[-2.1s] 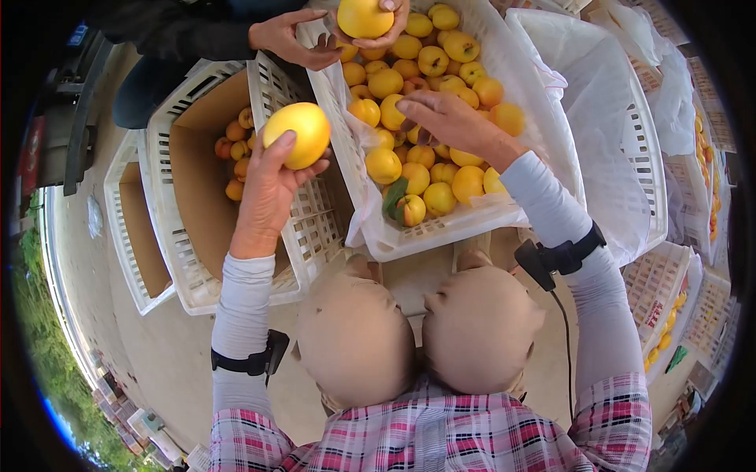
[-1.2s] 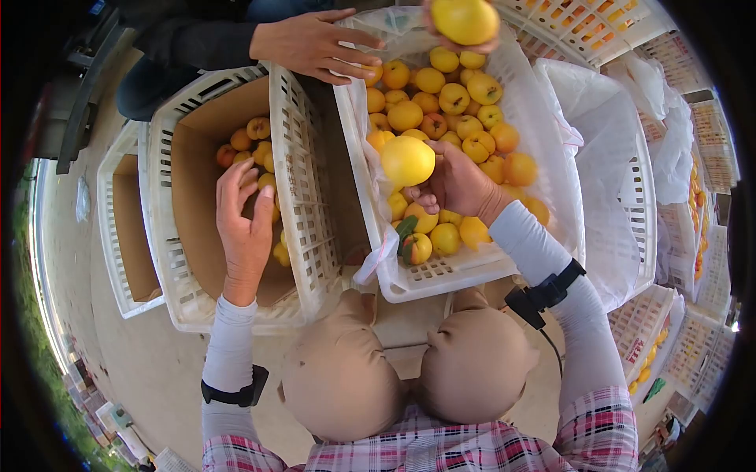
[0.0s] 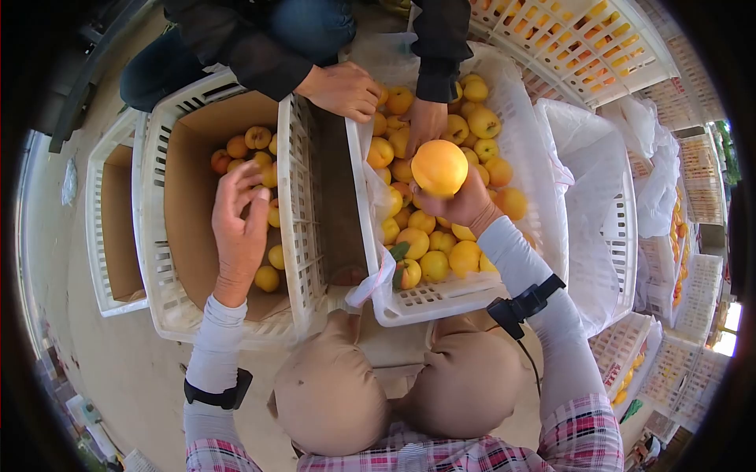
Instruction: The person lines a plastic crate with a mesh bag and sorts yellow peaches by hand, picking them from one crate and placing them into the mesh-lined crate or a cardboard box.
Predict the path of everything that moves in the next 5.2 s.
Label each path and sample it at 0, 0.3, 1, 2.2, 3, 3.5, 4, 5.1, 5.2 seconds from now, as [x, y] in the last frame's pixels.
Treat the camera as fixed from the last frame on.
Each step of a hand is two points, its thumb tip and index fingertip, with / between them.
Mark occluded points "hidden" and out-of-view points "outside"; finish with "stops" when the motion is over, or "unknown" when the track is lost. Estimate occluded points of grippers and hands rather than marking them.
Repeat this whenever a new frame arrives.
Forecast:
yellow peach: [439, 168] [365, 219] [261, 238] hidden hidden hidden hidden hidden hidden
yellow peach: hidden [404, 173] [396, 171] [260, 246] hidden hidden hidden hidden hidden
yellow peach: hidden hidden hidden [427, 198] [229, 254] [225, 271] stops
yellow peach: hidden hidden hidden hidden [504, 203] [448, 208] [245, 229] hidden hidden
left hand: [264, 196]/[253, 166] [381, 252]/[353, 177] [243, 234]/[230, 213] [259, 233]/[260, 229] [246, 258]/[234, 235] [358, 243]/[346, 185] [243, 219]/[249, 203] [312, 233]/[317, 207] [345, 241]/[348, 204]
right hand: [449, 146]/[416, 163] [382, 183]/[361, 227] [392, 163]/[393, 154] [431, 181]/[415, 199] [512, 210]/[512, 194] [467, 183]/[435, 207] [467, 200]/[473, 178] [483, 213]/[477, 182] [472, 202]/[468, 187]

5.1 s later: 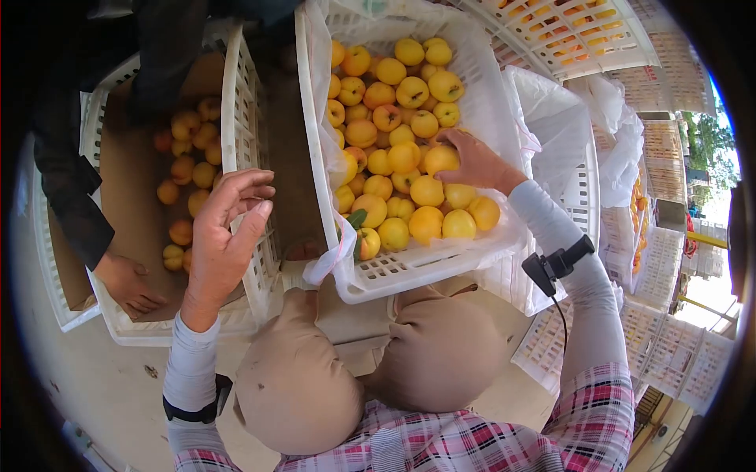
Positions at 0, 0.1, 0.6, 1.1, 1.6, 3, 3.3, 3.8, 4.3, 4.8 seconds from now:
yellow peach: [442, 160] [435, 169] [314, 196] [298, 176] [258, 154] [190, 213] hidden hidden hidden hidden
yellow peach: hidden hidden [396, 152] [387, 156] [359, 151] [190, 249] [192, 225] [572, 181] hidden hidden
left hand: [264, 207]/[268, 175] [303, 212]/[305, 170] [304, 186]/[324, 158] [315, 199]/[292, 147] [229, 151]/[269, 134] [179, 201]/[198, 204] [182, 171]/[206, 163] [379, 212]/[385, 189] [419, 220]/[422, 205] [463, 241]/[466, 211]
right hand: [446, 178]/[440, 145] [438, 166]/[432, 150] [388, 160]/[399, 134] [394, 149]/[383, 147] [398, 123]/[345, 140] [419, 166]/[414, 160] [424, 164]/[386, 175] [581, 170]/[569, 167] [553, 203]/[559, 185] [488, 213]/[486, 207]

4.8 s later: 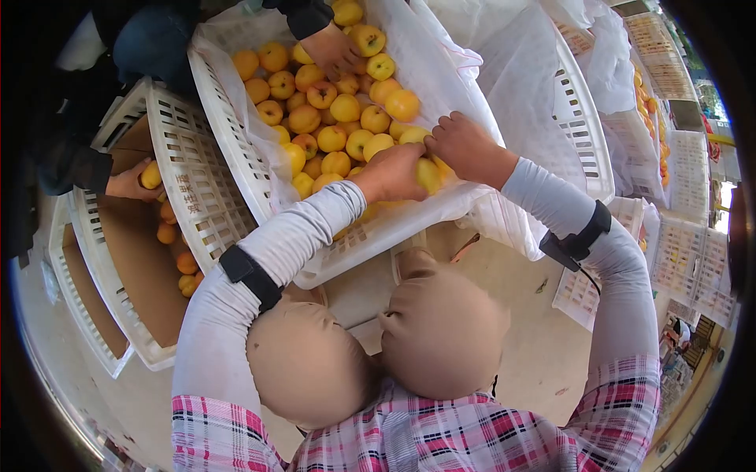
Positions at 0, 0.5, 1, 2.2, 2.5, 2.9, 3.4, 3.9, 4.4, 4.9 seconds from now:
yellow peach: [428, 175] [339, 133] [247, 141] hidden hidden hidden hidden hidden hidden hidden
yellow peach: [445, 165] [408, 132] [298, 148] hidden hidden hidden hidden hidden hidden hidden
yellow peach: hidden hidden hidden [354, 168] [345, 152] [528, 146] hidden hidden hidden hidden
yellow peach: hidden hidden hidden hidden hidden [321, 197] [336, 195] [341, 182] [316, 144] [296, 138]
left hand: [424, 193]/[421, 158] [316, 118]/[351, 120] [212, 140]/[268, 121] [245, 206]/[236, 161] [317, 194]/[302, 140] [316, 203]/[321, 180] [348, 186]/[330, 181] [341, 193]/[332, 157] [310, 144]/[318, 123] [276, 136]/[308, 129]
right hand: [447, 153]/[443, 148] [418, 106]/[397, 127] [301, 136]/[298, 123] [372, 143]/[341, 160] [366, 144]/[353, 115] [522, 136]/[536, 131] [389, 140]/[398, 117] [381, 172]/[377, 145] [403, 98]/[369, 123] [413, 85]/[360, 110]

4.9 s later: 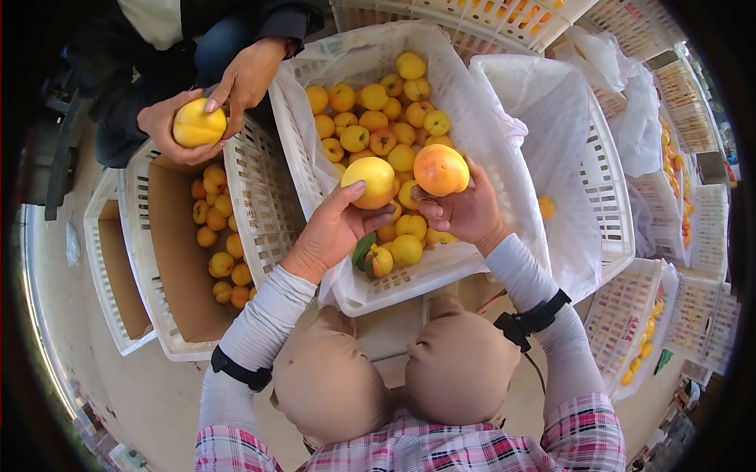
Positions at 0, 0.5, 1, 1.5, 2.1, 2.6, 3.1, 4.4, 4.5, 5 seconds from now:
yellow peach: [369, 183] [209, 256] [234, 310] hidden hidden hidden hidden hidden hidden hidden
red-blushed yellow peach: [441, 170] [476, 203] [460, 213] [431, 222] [424, 228] [425, 237] [418, 243] [433, 229] [431, 230] [416, 230]
left hand: [354, 179]/[378, 177] [207, 258]/[211, 245] [245, 308]/[234, 294] [243, 314]/[235, 306] [248, 311]/[242, 302] [261, 303]/[255, 295] [252, 314]/[247, 308] [253, 285]/[250, 273] [266, 279]/[263, 265] [397, 269]/[386, 222]
right hand: [470, 152]/[424, 168] [493, 173]/[462, 176] [479, 212]/[450, 181] [450, 215]/[427, 197] [422, 233]/[417, 210] [431, 249]/[423, 219] [423, 238]/[410, 220] [453, 226]/[431, 203] [453, 231]/[433, 202] [438, 241]/[417, 206]

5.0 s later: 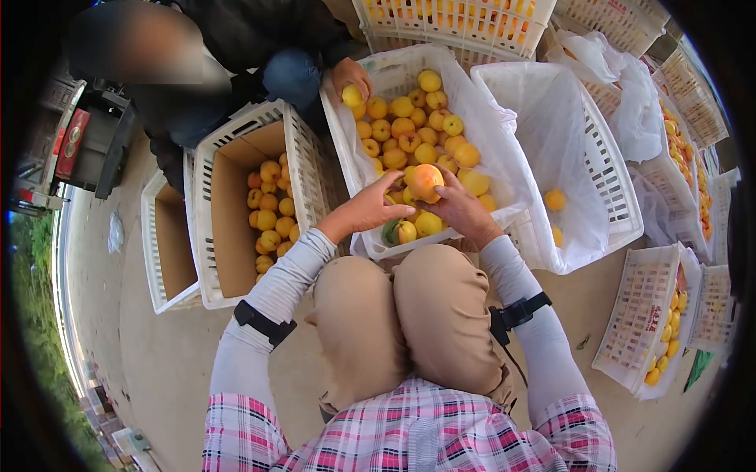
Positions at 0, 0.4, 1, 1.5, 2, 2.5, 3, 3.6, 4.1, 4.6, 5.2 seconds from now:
red-blushed yellow peach: [425, 183] [390, 171] [275, 183] [278, 252] [286, 245] stops
yellow peach: hidden hidden hidden hidden [458, 190] [444, 174] [435, 164] [537, 137] hidden hidden hidden
yellow peach: hidden hidden hidden hidden hidden hidden hidden [427, 206] [427, 206] [410, 213] [430, 181]
left hand: [410, 208]/[403, 179] [403, 189]/[387, 158] [291, 187]/[282, 173] [292, 249]/[279, 238] [293, 250]/[278, 239] [294, 249]/[273, 237] stops
right hand: [441, 188]/[427, 168] [431, 189]/[425, 182] [461, 196]/[469, 184] [466, 197]/[475, 176] [469, 194]/[477, 177] [447, 193]/[450, 165] [438, 170]/[438, 150] [543, 129]/[538, 128] [532, 168]/[539, 158] [438, 231]/[416, 220] [447, 182]/[434, 174]

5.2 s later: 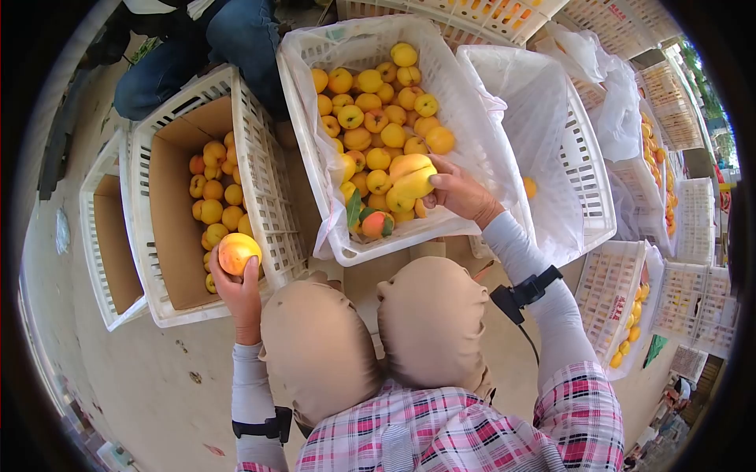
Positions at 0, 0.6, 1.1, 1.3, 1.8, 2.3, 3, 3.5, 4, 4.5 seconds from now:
red-blushed yellow peach: [239, 254] [230, 259] [217, 268] [208, 271] hidden hidden hidden hidden hidden hidden
yellow peach: [412, 176] [534, 197] hidden hidden hidden hidden hidden hidden hidden hidden
unlined white plastic crate: [53, 120] [53, 120] [53, 120] [53, 120] [53, 120] [53, 120] [53, 120] [80, 257] [129, 393] [224, 444]
left hand: [249, 257]/[221, 242] [256, 259]/[220, 245] [256, 261]/[221, 245] [233, 257]/[216, 246] [93, 122]/[99, 123] [254, 281]/[246, 272] [111, 337]/[77, 337] [81, 364]/[66, 358] [160, 462]/outside [219, 430]/[214, 432]
right hand: [435, 180]/[415, 167] [527, 201]/[532, 192] [489, 146]/[487, 140] [401, 204]/[400, 190] [404, 204]/[405, 191] [381, 204]/[382, 184] [373, 213]/[374, 210] [367, 213]/[376, 211] [369, 212]/[377, 209] [366, 222]/[369, 211]

